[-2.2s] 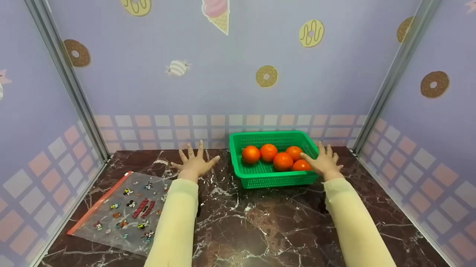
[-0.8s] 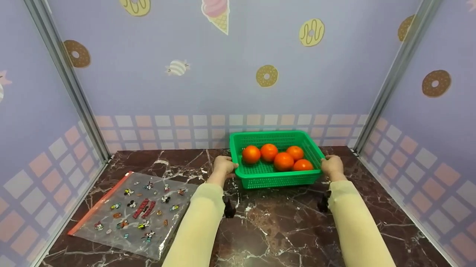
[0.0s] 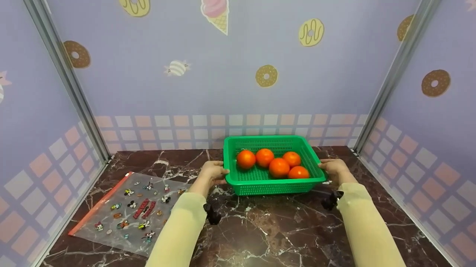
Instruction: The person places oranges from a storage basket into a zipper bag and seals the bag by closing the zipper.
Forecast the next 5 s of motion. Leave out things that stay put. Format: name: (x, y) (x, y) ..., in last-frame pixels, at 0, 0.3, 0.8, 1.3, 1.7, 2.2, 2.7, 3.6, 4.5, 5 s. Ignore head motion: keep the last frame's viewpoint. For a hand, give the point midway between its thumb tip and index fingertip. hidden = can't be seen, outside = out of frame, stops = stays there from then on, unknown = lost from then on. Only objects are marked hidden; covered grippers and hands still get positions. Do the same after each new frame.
green plastic basket: (272, 165) (270, 168) (266, 174) (260, 183) (256, 190) stops
left hand: (224, 163) (220, 166) (214, 171) (204, 182) (198, 190) (195, 193) (195, 193) (179, 188) unknown
right hand: (316, 160) (314, 162) (311, 167) (307, 176) (305, 183) (305, 186) (303, 182) stops

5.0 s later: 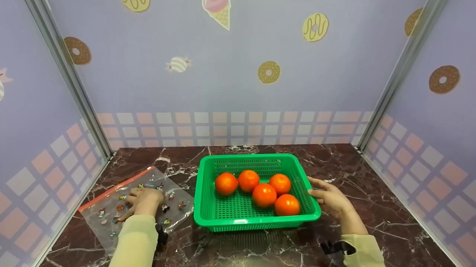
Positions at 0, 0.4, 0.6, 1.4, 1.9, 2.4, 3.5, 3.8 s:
left hand: (149, 187) (148, 188) (150, 189) (157, 195) (149, 182) (153, 186) (160, 196) (161, 188)

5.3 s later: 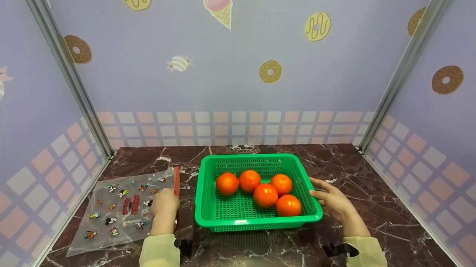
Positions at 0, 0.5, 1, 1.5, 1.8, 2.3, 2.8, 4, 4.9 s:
clear cartoon-print zipper bag: (131, 207) (139, 204) (148, 199) (159, 199) (162, 199) (163, 199) (163, 199) (180, 181) (183, 189)
left hand: (171, 195) (170, 183) (177, 175) (187, 175) (189, 176) (190, 178) (190, 178) (156, 165) (176, 162)
right hand: (306, 181) (307, 181) (300, 173) (231, 174) (204, 177) (188, 179) (194, 179) (220, 174) (216, 175)

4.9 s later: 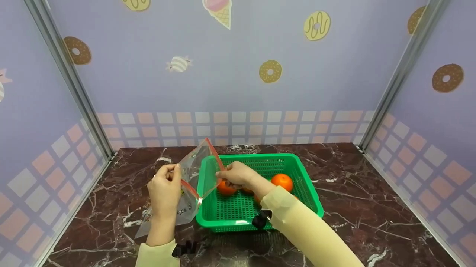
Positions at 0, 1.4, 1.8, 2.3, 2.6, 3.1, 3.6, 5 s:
orange: (289, 205) (289, 205) (289, 205) (289, 205) (289, 205) (282, 204) (282, 202) (283, 191)
right hand: (216, 176) (255, 177) (265, 182) (273, 188) (275, 190) (274, 203) (274, 203) (277, 185)

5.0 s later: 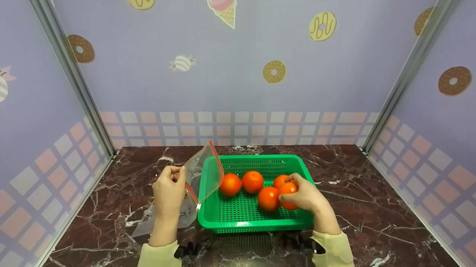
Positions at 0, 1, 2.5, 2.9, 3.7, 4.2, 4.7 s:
orange: (289, 195) (275, 185) (215, 167) (205, 172) (195, 183) (177, 202) (177, 202)
left hand: (181, 166) (181, 166) (180, 167) (180, 166) (177, 166) (176, 166) (168, 165)
right hand: (280, 186) (266, 176) (207, 157) (196, 163) (195, 166) (211, 161) (208, 166)

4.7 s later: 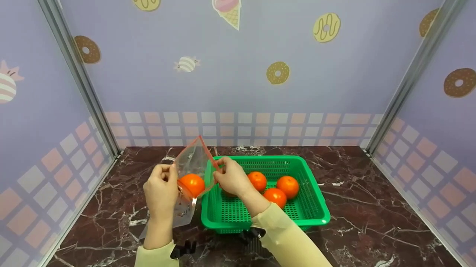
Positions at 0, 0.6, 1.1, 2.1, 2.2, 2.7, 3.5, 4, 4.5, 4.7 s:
right hand: (211, 166) (207, 167) (210, 171) (229, 175) (233, 176) (250, 181) (258, 188) (261, 198) stops

